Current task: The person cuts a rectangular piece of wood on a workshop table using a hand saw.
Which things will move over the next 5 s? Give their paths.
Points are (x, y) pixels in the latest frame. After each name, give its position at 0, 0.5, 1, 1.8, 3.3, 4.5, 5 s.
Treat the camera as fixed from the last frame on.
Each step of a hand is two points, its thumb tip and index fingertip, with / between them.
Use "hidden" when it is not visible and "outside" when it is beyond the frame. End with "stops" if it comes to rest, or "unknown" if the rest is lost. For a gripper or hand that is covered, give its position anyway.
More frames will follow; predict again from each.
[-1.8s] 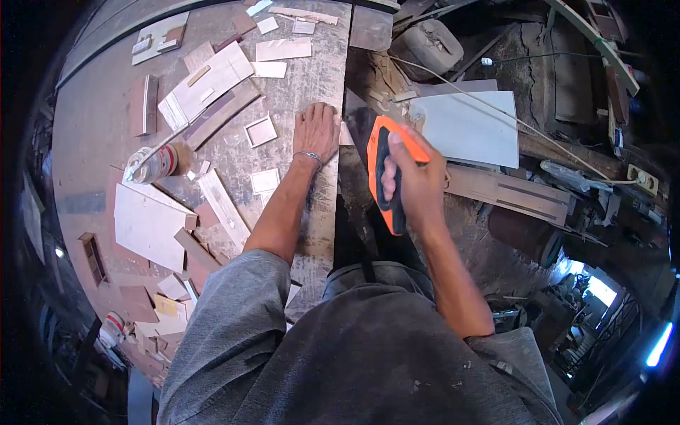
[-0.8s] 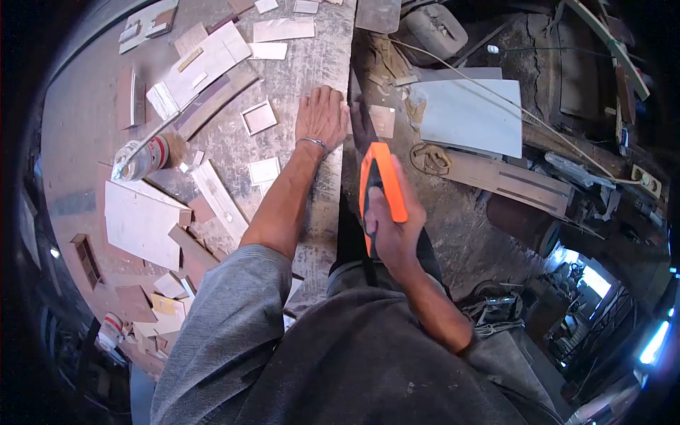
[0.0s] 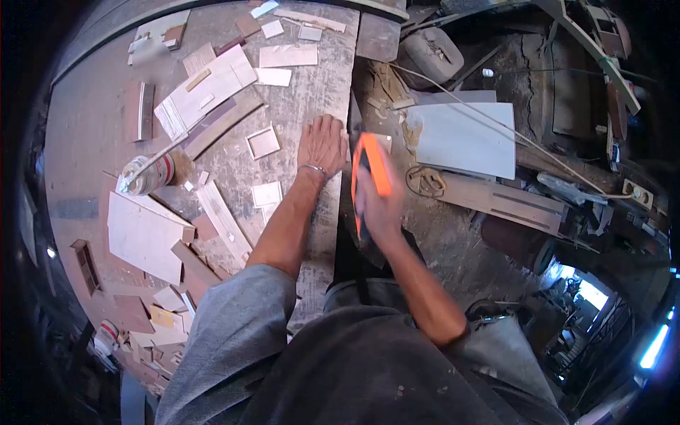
hand saw with orange and black handle: (364, 161) (366, 159) (371, 175) (367, 143) (365, 110) (495, 214) (436, 211)
notched rectangular plywood piece: (350, 146) (350, 147) (369, 145) (349, 144) (363, 147) (349, 156) (351, 164)
left hand: (346, 138)/(337, 129) (343, 138)/(336, 128) (344, 137)/(337, 129) (344, 135)/(337, 129) (344, 132)/(338, 126) (342, 135)/(348, 115) (343, 138)/(356, 120)
right hand: (366, 177)/(374, 151) (364, 168)/(370, 143) (370, 191)/(381, 160) (367, 141)/(371, 130) (355, 78)/(360, 83) (532, 231)/(518, 211) (475, 206)/(455, 199)

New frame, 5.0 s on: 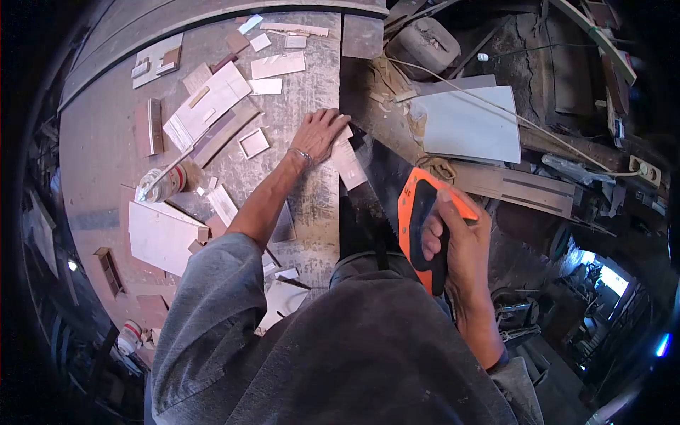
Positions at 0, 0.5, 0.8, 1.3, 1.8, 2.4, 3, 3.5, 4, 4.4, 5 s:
hand saw with orange and black handle: (406, 197) (402, 206) (404, 211) (361, 175) (368, 178) (377, 184) (374, 181) (363, 174) (364, 167) (359, 159) (375, 169)
notched rectangular plywood piece: (345, 159) (339, 163) (344, 171) (342, 173) (341, 171) (341, 170) (343, 169) (340, 167) (343, 158) stops
left hand: (335, 136)/(345, 118) (334, 145)/(333, 128) (332, 148)/(336, 127) (331, 147)/(337, 123) (331, 145)/(337, 122) (332, 145)/(338, 123) (332, 145)/(339, 122) (332, 147)/(337, 124) (342, 126)/(336, 117) stops
right hand: (441, 188)/(428, 184) (450, 195)/(432, 192) (453, 200)/(436, 198) (380, 162)/(377, 162) (387, 160)/(383, 163) (391, 164)/(389, 169) (390, 168)/(386, 167) (380, 165)/(376, 162) (372, 156)/(373, 150) (368, 150)/(368, 145) (385, 163)/(385, 153)

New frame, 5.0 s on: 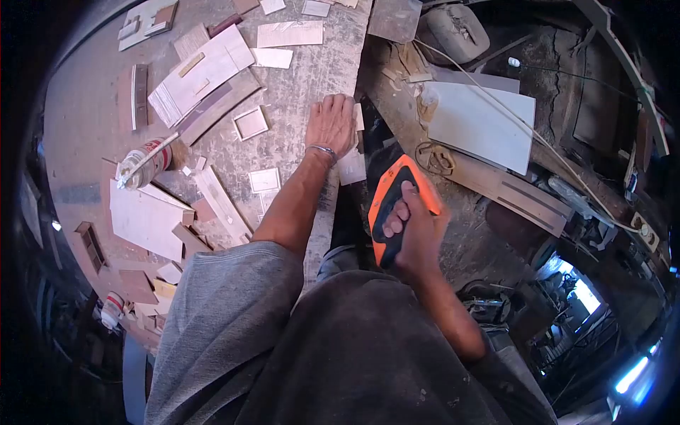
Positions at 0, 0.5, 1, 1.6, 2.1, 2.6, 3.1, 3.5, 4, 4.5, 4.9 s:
hand saw with orange and black handle: (390, 186) (376, 178) (380, 185) (376, 173) (375, 172) (383, 170) (382, 163) (378, 151) (409, 188) (404, 196) (391, 173)
right hand: (404, 184)/(404, 169) (396, 177)/(394, 165) (397, 185)/(398, 172) (390, 170)/(395, 154) (389, 174)/(392, 168) (399, 163)/(404, 167) (398, 149)/(394, 146) (387, 129)/(395, 139) (439, 188)/(442, 198) (437, 192)/(440, 205) (410, 153)/(418, 166)

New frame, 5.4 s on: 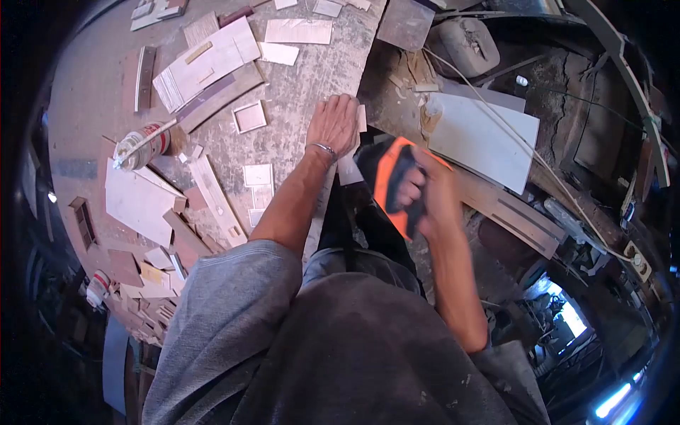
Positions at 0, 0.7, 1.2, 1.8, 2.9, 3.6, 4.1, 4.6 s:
hand saw with orange and black handle: (389, 175) (464, 168) (404, 227) (388, 234) (371, 186) (368, 175) (360, 168) (365, 181)
left hand: (352, 111)/(351, 101) (363, 122)/(354, 103) (355, 117)/(350, 109) (360, 116)/(355, 106) (355, 106)/(355, 97) stops
right hand: (415, 150)/(414, 160) (502, 182)/(494, 196) (434, 223)/(425, 225) (430, 226)/(419, 234) (398, 192)/(402, 215) (388, 178)/(393, 192) (379, 171)/(386, 188) (384, 182)/(388, 193)

